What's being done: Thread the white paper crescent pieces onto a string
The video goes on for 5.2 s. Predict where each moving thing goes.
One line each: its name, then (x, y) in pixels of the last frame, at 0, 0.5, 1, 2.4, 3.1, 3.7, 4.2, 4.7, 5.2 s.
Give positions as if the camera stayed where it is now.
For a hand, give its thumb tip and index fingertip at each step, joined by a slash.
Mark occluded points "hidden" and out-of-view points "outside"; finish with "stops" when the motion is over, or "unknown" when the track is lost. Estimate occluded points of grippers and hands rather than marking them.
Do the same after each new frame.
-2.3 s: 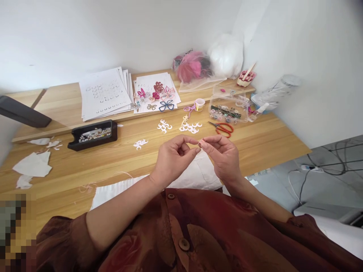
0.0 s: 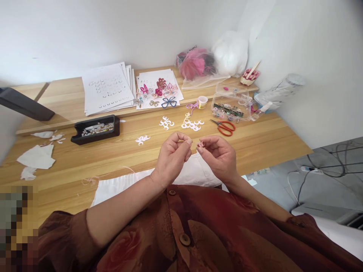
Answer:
small light pink thread bobbin: (201, 144) (202, 144) (202, 144) (199, 145) (198, 147) (195, 151) (197, 146) stops
left hand: (195, 139)/(188, 144) (203, 144)/(199, 145) (201, 145)/(197, 149) (199, 145)/(193, 149) (198, 146)/(194, 148) (198, 147)/(192, 152) (193, 139)/(186, 143) (197, 147)/(194, 149) (195, 149)/(192, 156)
right hand: (198, 148)/(200, 142) (200, 148)/(203, 143) (198, 147)/(204, 143) (198, 148)/(203, 145) (197, 151)/(201, 148) (194, 155)/(199, 151) (198, 148)/(198, 147) (198, 148)/(198, 146) (200, 145)/(200, 144)

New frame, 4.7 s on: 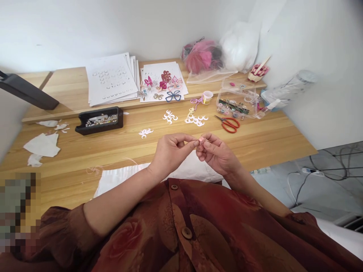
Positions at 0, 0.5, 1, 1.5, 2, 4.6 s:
left hand: (201, 141)/(198, 144) (200, 144)/(196, 150) (201, 144)/(195, 151) (200, 139)/(199, 146) (202, 144)/(199, 147) (182, 142)/(181, 136)
right hand: (203, 143)/(202, 141) (205, 140)/(205, 138) (202, 142)/(200, 135) (203, 139)/(202, 135) (201, 141)/(199, 135) (219, 128)/(216, 127)

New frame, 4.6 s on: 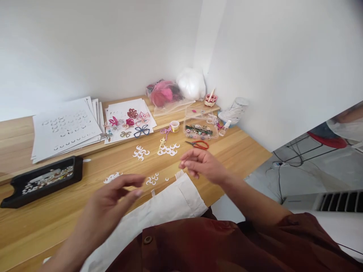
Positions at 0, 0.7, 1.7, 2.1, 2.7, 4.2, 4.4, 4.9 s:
small light pink thread bobbin: hidden hidden (163, 185) (153, 182) (145, 187) (144, 185) (144, 184) (149, 184)
thin peach string: hidden hidden (55, 237) outside outside outside outside (21, 271)
small dark pink thread bobbin: hidden hidden (190, 137) (156, 175) (146, 182) (145, 179) (145, 178) (209, 129)
left hand: (150, 187)/(150, 176) (167, 182)/(163, 188) (167, 181)/(166, 179) (155, 186)/(154, 174) (145, 192)/(144, 182) (146, 190)/(145, 180) (146, 189)/(145, 181) (150, 188)/(148, 180)
right hand: (184, 162)/(183, 159) (205, 131)/(203, 134) (191, 141)/(190, 137) (161, 178)/(154, 175) (156, 182)/(142, 181) (155, 178)/(139, 181) (154, 179)/(138, 181) (207, 131)/(205, 130)

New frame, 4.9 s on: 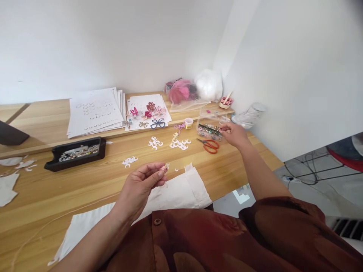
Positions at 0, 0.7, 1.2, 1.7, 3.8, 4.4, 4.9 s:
small light pink thread bobbin: (164, 168) (167, 171) (166, 174) (176, 168) (208, 158) stops
thin peach string: (74, 209) (67, 213) (50, 227) (40, 232) (164, 177) (109, 210) (150, 180)
left hand: (167, 171)/(164, 166) (171, 171)/(168, 168) (171, 175)/(170, 164) (170, 183)/(169, 185) (56, 220)/(56, 230) (103, 210)/(105, 214) (70, 211)/(68, 217)
right hand: (219, 131)/(217, 130) (212, 130)/(209, 129) (166, 176)/(168, 174) (176, 167)/(177, 166) (206, 150)/(204, 147) (97, 229)/(105, 206) (191, 158)/(196, 158)

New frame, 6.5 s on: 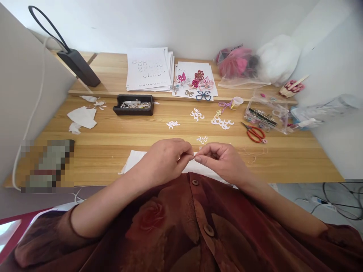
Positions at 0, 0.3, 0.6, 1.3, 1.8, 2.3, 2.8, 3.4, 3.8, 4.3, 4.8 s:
thin peach string: (194, 156) (193, 146) (190, 144) (185, 151) (184, 147) (192, 147) (201, 150) (201, 147) (203, 147) (204, 147) (230, 148)
left hand: (189, 155)/(187, 161) (175, 144)/(171, 148) (163, 143)/(157, 147) (179, 152)/(177, 158) (172, 148)/(169, 153) (150, 132)/(148, 137) (198, 164)/(199, 152) (192, 138)/(193, 138) (206, 152)/(198, 154) (195, 149)/(190, 152) (193, 150)/(191, 154)
right hand: (192, 161)/(197, 159) (206, 146)/(210, 151) (216, 143)/(219, 146) (197, 163)/(187, 133) (193, 147)/(196, 151) (202, 142)/(204, 146) (202, 145)/(204, 150) (202, 145)/(204, 150) (204, 144)/(207, 147) (213, 146)/(215, 151) (269, 142)/(268, 153)

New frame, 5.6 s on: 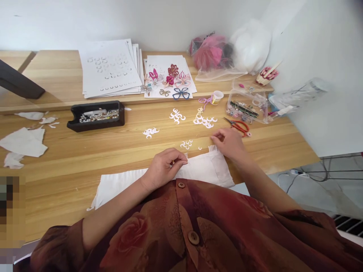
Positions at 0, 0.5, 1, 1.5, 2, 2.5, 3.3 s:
thin peach string: (200, 149) (206, 143) (212, 138) (219, 132) stops
bunch of small white paper crescents: (187, 144) (187, 144) (172, 141) stops
single small white paper crescent: (200, 148) (200, 148) (200, 148) (200, 148) (182, 140) (174, 140) (174, 140)
left hand: (185, 160)/(186, 163) (181, 160)/(182, 162) (182, 163)/(184, 166) (181, 160)/(182, 163) (178, 158)/(181, 161) (175, 155)/(178, 157) (176, 155)/(178, 159)
right hand: (214, 136)/(215, 138) (206, 149)/(203, 149) (184, 145)/(172, 147) (210, 148)/(199, 146) (194, 144)/(182, 139) (194, 133)/(189, 132) (218, 99)/(216, 93)

